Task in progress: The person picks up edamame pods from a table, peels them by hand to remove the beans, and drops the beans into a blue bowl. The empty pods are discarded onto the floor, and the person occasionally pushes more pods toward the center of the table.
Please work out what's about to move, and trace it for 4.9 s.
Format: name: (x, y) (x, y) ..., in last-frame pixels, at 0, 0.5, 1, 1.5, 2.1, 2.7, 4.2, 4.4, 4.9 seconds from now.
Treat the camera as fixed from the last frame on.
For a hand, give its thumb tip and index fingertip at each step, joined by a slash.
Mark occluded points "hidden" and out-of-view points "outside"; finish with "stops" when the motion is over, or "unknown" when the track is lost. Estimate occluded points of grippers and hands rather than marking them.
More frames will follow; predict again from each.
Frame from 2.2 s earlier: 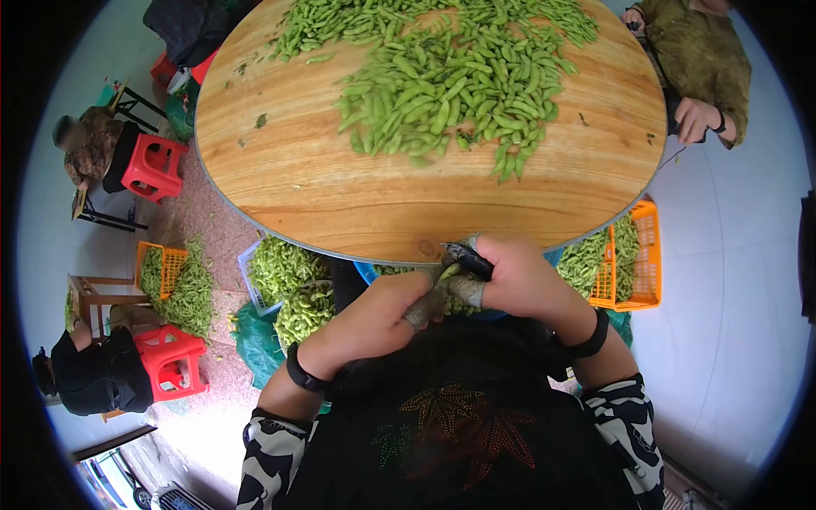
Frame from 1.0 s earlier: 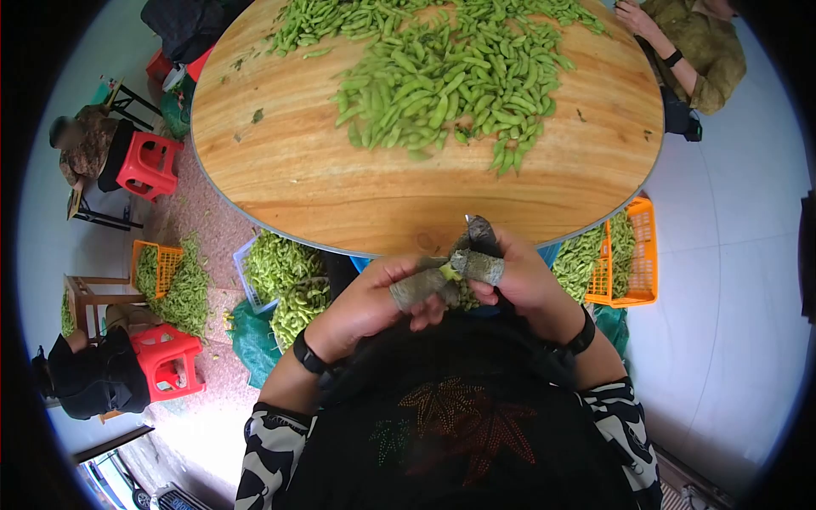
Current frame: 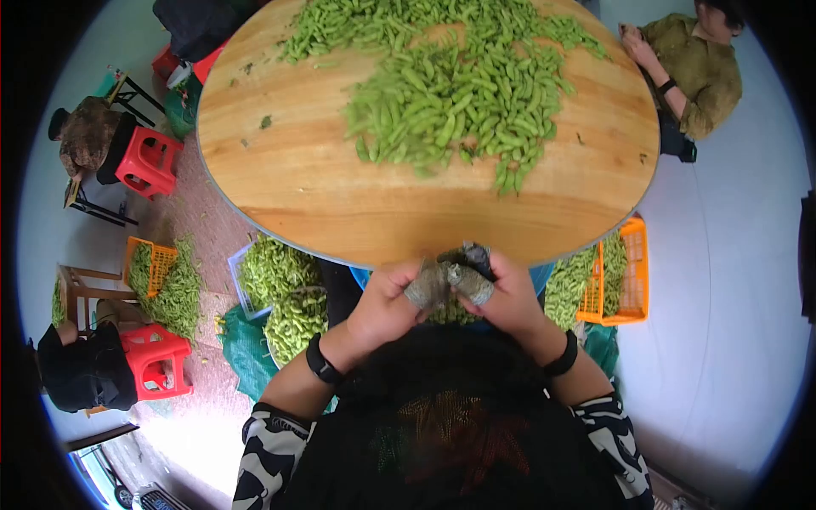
small black knife: (478, 260) (482, 291) (467, 294) (455, 294) (475, 256) (500, 206) (453, 130) (457, 153) (496, 229)
left hand: (439, 275)/(439, 294) (449, 290)/(443, 315) (356, 304)/(357, 323) (370, 315)/(361, 309) (423, 295)/(423, 279) (290, 345)/(292, 322) (441, 248)/(446, 238) (417, 222)/(422, 207) (447, 256)/(452, 270)
right hand: (454, 276)/(449, 271) (458, 313)/(457, 289) (467, 303)/(465, 285) (452, 296)/(445, 279) (451, 291)/(443, 265) (483, 222)/(492, 210) (436, 137)/(450, 127) (436, 166)/(443, 151) (474, 250)/(464, 228)

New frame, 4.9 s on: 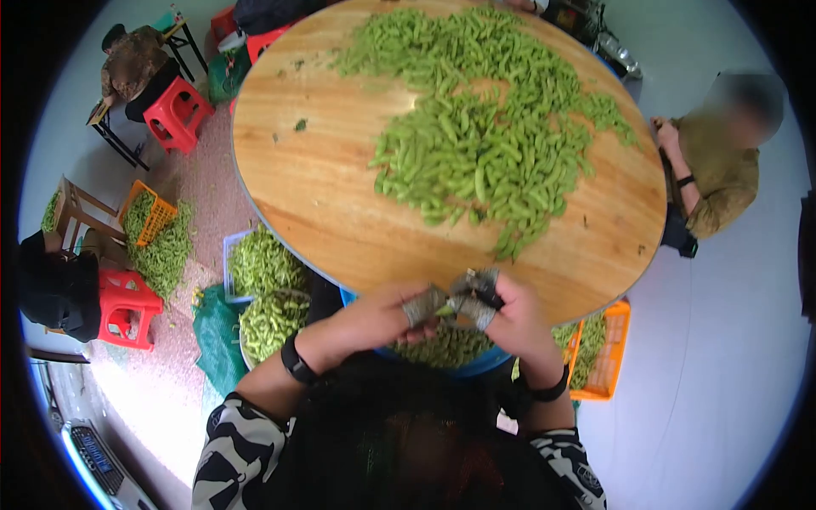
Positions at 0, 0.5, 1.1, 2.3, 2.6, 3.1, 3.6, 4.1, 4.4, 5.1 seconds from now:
small black knife: (486, 292) (467, 306) (449, 318) (446, 338) (443, 333) (440, 338) (465, 311) (480, 259) (484, 301) (458, 305)
green edamame pod: (446, 309) (442, 289) (432, 313) (425, 339) (423, 337) (418, 333) (298, 315) hidden hidden hidden
green edamame pod: hidden hidden hidden hidden hidden hidden hidden (453, 246) (446, 295) (438, 290)
left hand: (436, 306)/(437, 319) (428, 301)/(434, 308) (409, 319)/(412, 335) (405, 355)/(408, 363) (398, 352)/(408, 359) (393, 343)/(403, 341) (295, 336)/(298, 313) (389, 297)/(393, 276) (422, 316)/(434, 317) (421, 308)/(429, 296)
right hand: (461, 306)/(457, 284) (461, 327)/(451, 298) (448, 325)/(426, 308) (425, 359)/(436, 330) (429, 348)/(446, 336) (428, 350)/(436, 326) (456, 325)/(465, 310) (466, 265)/(472, 247) (459, 315)/(460, 290) (446, 320)/(436, 283)

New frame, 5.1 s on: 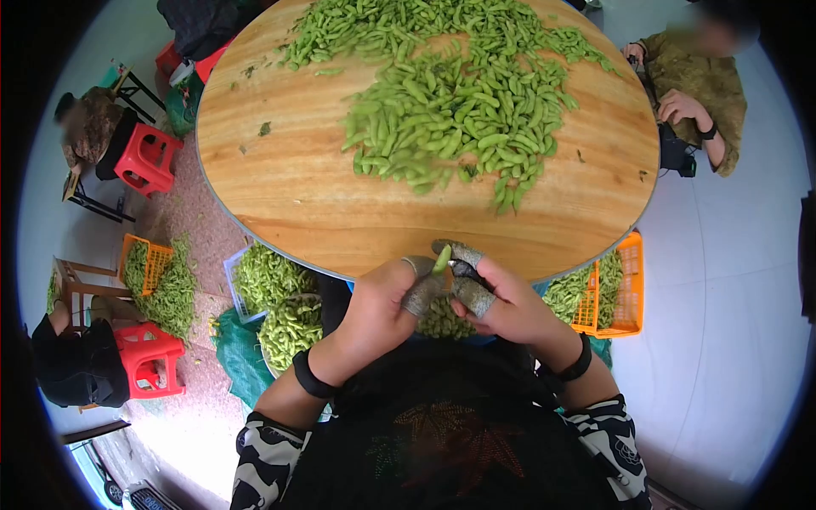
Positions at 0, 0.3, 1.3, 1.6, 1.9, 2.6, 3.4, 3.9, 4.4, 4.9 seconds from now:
small black knife: (468, 272) (463, 282) (479, 293) (469, 300) (455, 327) (456, 322) (461, 307) (457, 296) (450, 207) (466, 267)
green edamame pod: (442, 260) (447, 277) (451, 290) (443, 310) (437, 307) (426, 302) (430, 311) (360, 299) hidden hidden
green edamame pod: hidden hidden hidden hidden hidden hidden hidden hidden (426, 206) (429, 276)
left hand: (430, 284)/(435, 268) (436, 309)/(442, 298) (434, 316)/(440, 322) (417, 340)/(430, 340) (412, 356)/(426, 359) (398, 328)/(419, 324) (408, 326)/(424, 320) (350, 319)/(350, 313) (336, 296)/(333, 279) (406, 284)/(417, 283)
right hand: (459, 290)/(439, 253) (463, 291)/(438, 278) (464, 308)/(470, 273) (455, 328)/(458, 301) (453, 351)/(461, 328) (445, 342)/(443, 317) (437, 337)/(447, 325) (445, 304)/(450, 284) (432, 218)/(437, 195) (451, 289)/(446, 260)

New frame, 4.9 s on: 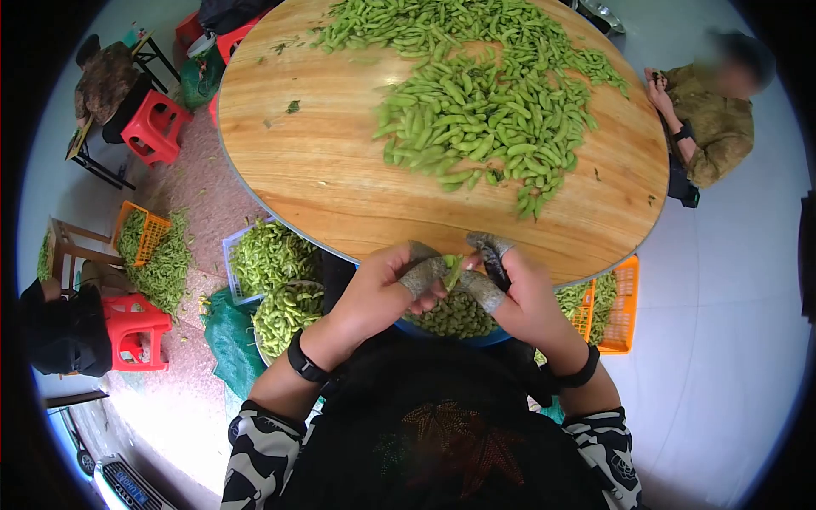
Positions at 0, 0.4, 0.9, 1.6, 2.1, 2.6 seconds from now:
small black knife: (493, 265) (484, 280) (486, 285) (469, 302) (473, 333) (476, 339)
left hand: (434, 276)/(444, 276) (440, 285)/(446, 288) (442, 302)/(452, 307) (439, 303)/(439, 309) (445, 330)/(437, 338) (434, 367)/(437, 377)
right hand: (477, 285)/(475, 256) (474, 301)/(464, 275) (472, 306)/(461, 278) (466, 323)/(447, 297) (463, 346)/(456, 333) (460, 354)/(471, 343)

